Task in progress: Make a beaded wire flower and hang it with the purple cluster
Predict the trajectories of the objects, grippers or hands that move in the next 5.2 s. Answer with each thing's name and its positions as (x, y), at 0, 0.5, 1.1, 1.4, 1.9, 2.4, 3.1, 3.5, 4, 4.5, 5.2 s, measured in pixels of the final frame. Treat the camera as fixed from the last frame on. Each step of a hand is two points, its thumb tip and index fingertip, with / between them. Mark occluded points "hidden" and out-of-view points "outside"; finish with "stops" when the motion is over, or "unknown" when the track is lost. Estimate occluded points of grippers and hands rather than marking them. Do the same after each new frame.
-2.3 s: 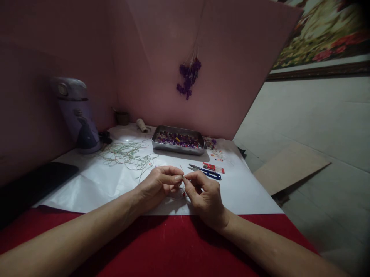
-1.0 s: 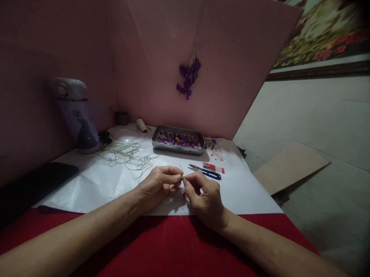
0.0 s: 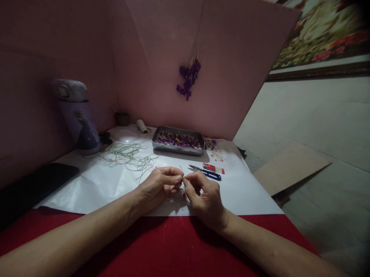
right hand: (185, 182)/(184, 185) (186, 182)/(185, 185) (186, 182)/(185, 186) (185, 182)/(185, 186) (186, 182)/(185, 187) (186, 182)/(185, 186) (186, 181)/(185, 185) (185, 181)/(185, 186) (185, 182)/(185, 187) (185, 183)/(182, 179) (185, 181)/(186, 174)

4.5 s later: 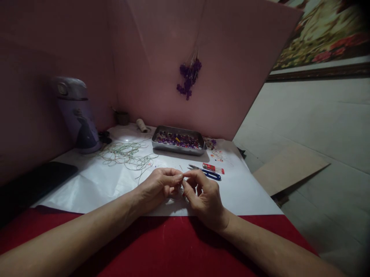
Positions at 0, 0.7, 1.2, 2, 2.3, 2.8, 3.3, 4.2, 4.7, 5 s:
left hand: (186, 177)/(182, 182) (185, 177)/(180, 176) (188, 178)/(182, 182) (188, 175)/(179, 184) (189, 180)/(182, 184) (185, 172)/(178, 181) (187, 173)/(179, 183) (182, 171)/(179, 167) (182, 175)/(181, 172) (182, 175)/(182, 173)
right hand: (185, 183)/(182, 179) (185, 181)/(185, 173) (182, 186)/(181, 169) (182, 186)/(181, 172) (183, 189)/(180, 171) (183, 179)/(182, 184) (185, 178)/(182, 182) (188, 176)/(187, 181) stops

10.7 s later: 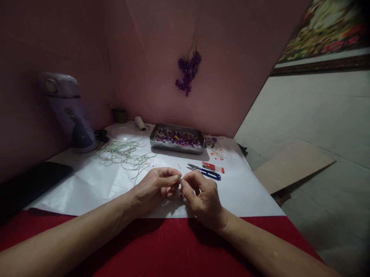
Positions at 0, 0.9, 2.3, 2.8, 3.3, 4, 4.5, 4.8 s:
thin wire strand with small beads: (182, 195) (183, 195) (182, 195) (183, 196) (181, 194) (185, 188) (175, 178) (173, 175)
left hand: (185, 178)/(181, 179) (183, 178)/(181, 179) (182, 177)/(178, 178) (183, 174)/(178, 179) (182, 172)/(176, 180) (178, 195)/(188, 204) (171, 170)/(177, 171) (170, 167)/(171, 169)
right hand: (183, 182)/(183, 188) (183, 181)/(183, 187) (183, 180)/(183, 184) (183, 178)/(182, 184) (182, 179)/(181, 184) (190, 171)/(189, 175) (190, 165)/(191, 170) (185, 163)/(187, 169)

